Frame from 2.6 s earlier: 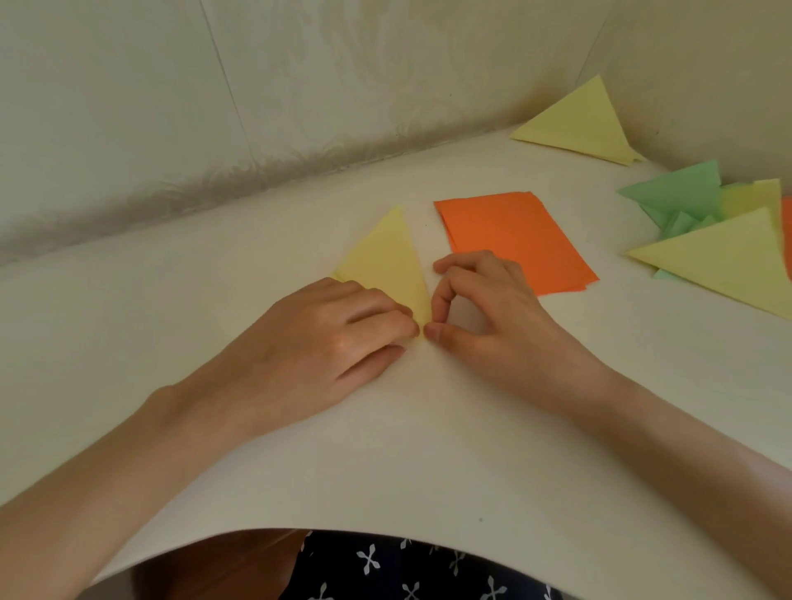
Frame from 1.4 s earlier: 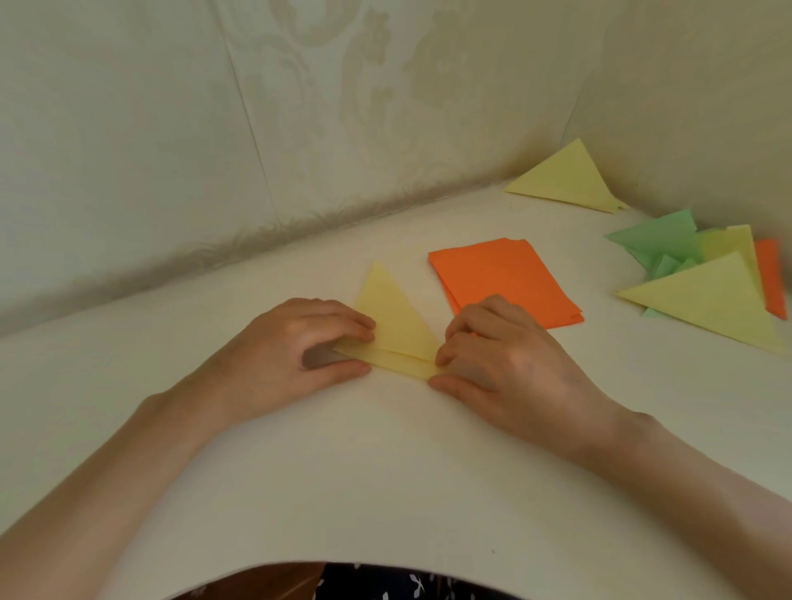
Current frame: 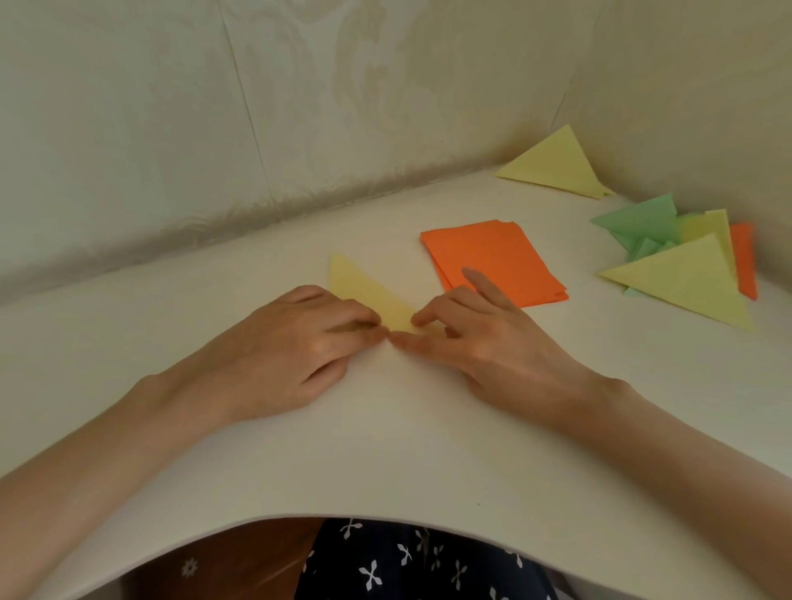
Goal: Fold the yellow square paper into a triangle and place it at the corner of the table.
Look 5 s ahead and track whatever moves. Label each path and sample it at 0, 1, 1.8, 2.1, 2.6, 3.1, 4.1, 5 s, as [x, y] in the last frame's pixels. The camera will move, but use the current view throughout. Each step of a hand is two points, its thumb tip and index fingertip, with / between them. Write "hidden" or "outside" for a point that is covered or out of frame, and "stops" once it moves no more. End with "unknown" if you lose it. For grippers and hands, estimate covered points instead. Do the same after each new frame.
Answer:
yellow square paper: [368, 297] [371, 304] [370, 325] [372, 313] [381, 317] [365, 285] [366, 298] [379, 330]
left hand: [346, 345]/[378, 333] [330, 344]/[367, 333] [351, 312]/[360, 304] [377, 246]/[374, 253] [375, 288]/[383, 283] [382, 368]/[398, 338] [358, 394]/[362, 366] [370, 351]/[362, 350]
right hand: [473, 336]/[403, 323] [486, 304]/[442, 313] [432, 329]/[424, 331] [433, 327]/[424, 327] [426, 322]/[415, 327] [419, 317]/[415, 317] [431, 310]/[414, 283] [451, 296]/[441, 300]

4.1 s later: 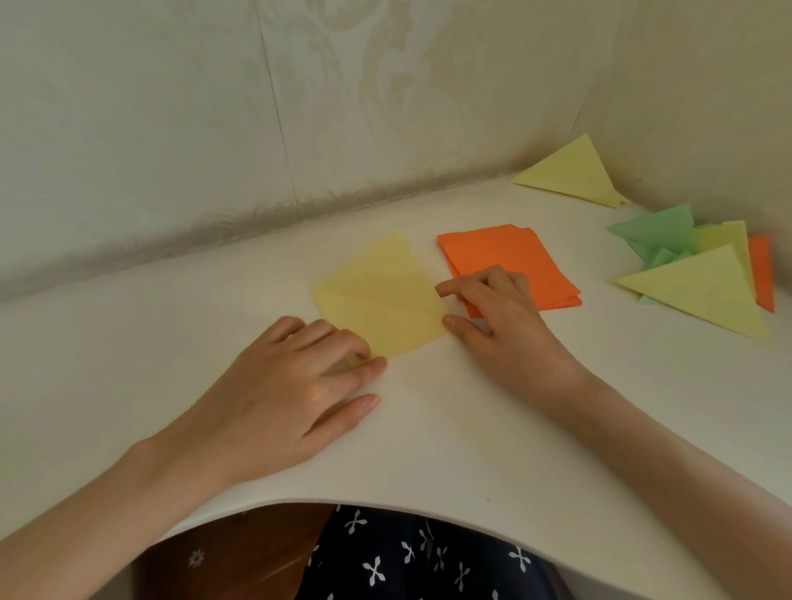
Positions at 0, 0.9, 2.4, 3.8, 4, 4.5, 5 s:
yellow square paper: [384, 297] [395, 327] [443, 322] [479, 270] [493, 239] [559, 176] [545, 176]
stack of orange paper squares: [507, 264] [507, 264] [507, 264] [507, 264] [507, 264] [507, 264] [525, 270]
left hand: [374, 388]/[377, 362] [387, 348]/[378, 347] [460, 278]/[425, 297] [447, 167]/[442, 218] [440, 151]/[451, 201] [496, 196]/[482, 232] [514, 241]/[494, 265]
right hand: [446, 311]/[430, 284] [467, 297]/[456, 302] [481, 283]/[477, 299] [555, 255]/[537, 284] [525, 252]/[517, 262] [596, 170]/[593, 196] [587, 198]/[548, 183]

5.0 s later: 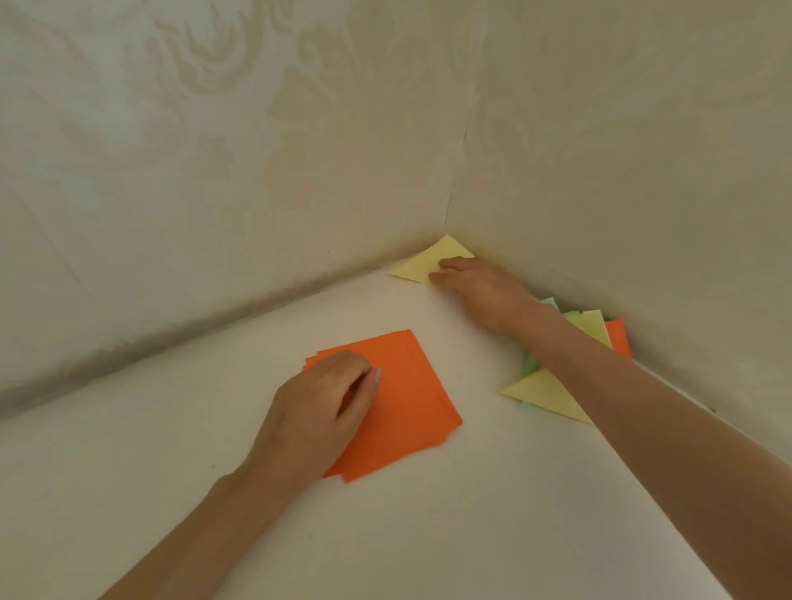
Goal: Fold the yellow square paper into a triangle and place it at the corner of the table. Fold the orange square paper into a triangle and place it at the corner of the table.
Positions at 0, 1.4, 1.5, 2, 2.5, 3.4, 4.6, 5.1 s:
orange square paper: [394, 398] [372, 375] [375, 342] [304, 424] [337, 417] [344, 453] [361, 519] [363, 514]
stack of orange paper squares: [389, 406] [381, 391] stops
left hand: [376, 370]/[363, 392] [301, 428]/[294, 420] [289, 400]/[282, 382] [247, 424]/[251, 390] [156, 442]/[277, 418] [303, 567]/[319, 472] [270, 536]/[244, 537] [278, 515]/[247, 507]
right hand: [466, 285]/[430, 270] [388, 404]/[398, 411] [403, 369]/[398, 382] [360, 480]/[350, 468] [385, 425]/[388, 435] [353, 491]/[375, 503] [354, 510]/[378, 528] [351, 482]/[376, 497]

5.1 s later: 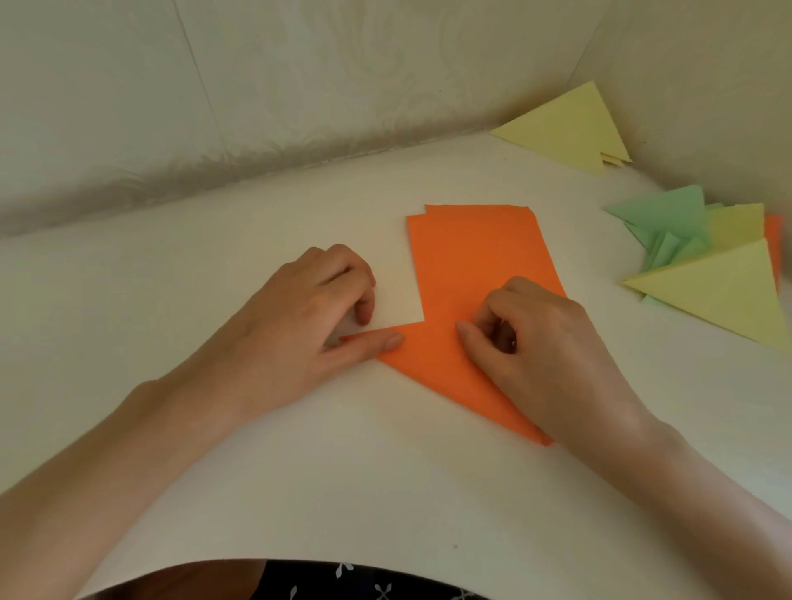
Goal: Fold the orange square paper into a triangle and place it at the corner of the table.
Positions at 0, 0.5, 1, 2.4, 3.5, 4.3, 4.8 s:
orange square paper: [453, 364] [450, 362] [448, 361] [422, 345] [464, 369] [488, 345] [475, 326]
left hand: [402, 333]/[362, 326] [407, 339]/[357, 332] [404, 332]/[395, 321] [357, 367]/[363, 345] [354, 365]/[358, 343] [466, 370]/[468, 349] [432, 387]/[467, 397]
right hand: [463, 324]/[484, 344] [468, 321]/[491, 345] [469, 320]/[489, 342] [464, 378]/[412, 355] [571, 427]/[514, 421] [485, 406]/[468, 377] [484, 381]/[481, 376]

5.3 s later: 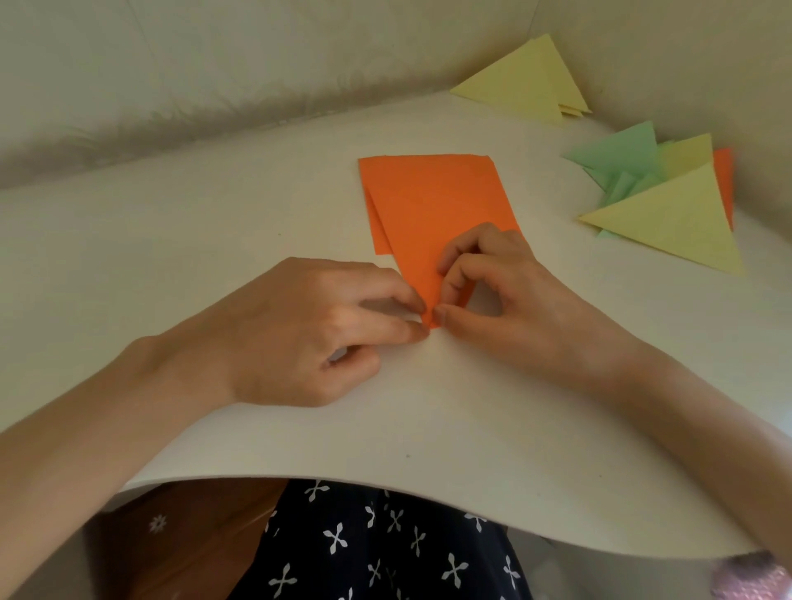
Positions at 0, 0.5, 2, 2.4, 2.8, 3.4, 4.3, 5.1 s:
orange square paper: [427, 247] [428, 250] [446, 249] [437, 254] [439, 252] [445, 259] [425, 215] [426, 185]
left hand: [373, 334]/[419, 344] [370, 332]/[432, 334] [403, 292]/[388, 303] [395, 280]/[364, 297] [370, 301]/[403, 297] [346, 331]/[382, 318] [375, 244]/[382, 211] [370, 208]/[401, 210]
right hand: [434, 315]/[445, 313] [434, 312]/[441, 294] [458, 291]/[454, 287] [439, 264]/[470, 274] [456, 254]/[463, 253] [513, 253]/[469, 263] [462, 247]/[464, 258] [456, 249]/[460, 256]

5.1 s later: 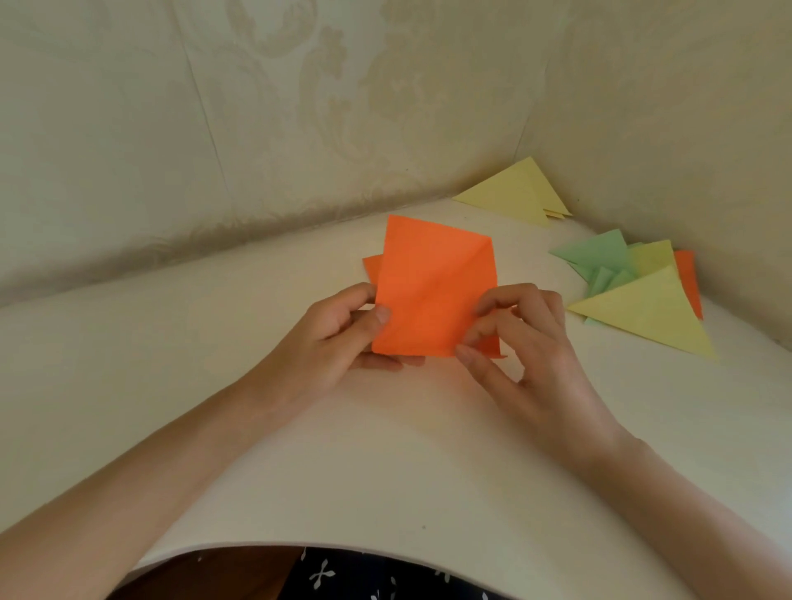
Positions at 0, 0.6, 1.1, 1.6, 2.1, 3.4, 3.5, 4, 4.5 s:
orange square paper: [436, 289] [469, 324] [445, 351] [435, 360] [425, 356] [463, 367] stops
stack of orange paper squares: [372, 267] [372, 267] [372, 267] [372, 267] [372, 267] [372, 267] [372, 267] [372, 267] [432, 287]
left hand: [392, 308]/[416, 307] [420, 366]/[427, 333] [396, 350]/[427, 345] [366, 387]/[398, 366] [363, 390]/[385, 380] [382, 387]/[364, 402] [410, 359]/[373, 388] [429, 358]/[410, 354] [428, 348]/[413, 332]
right hand: [461, 340]/[464, 344] [464, 338]/[468, 341] [489, 354]/[451, 336] [439, 378]/[441, 368] [419, 379]/[397, 346] [509, 354]/[506, 390] [476, 349]/[470, 332] [464, 371]/[498, 346] [462, 368]/[489, 316]

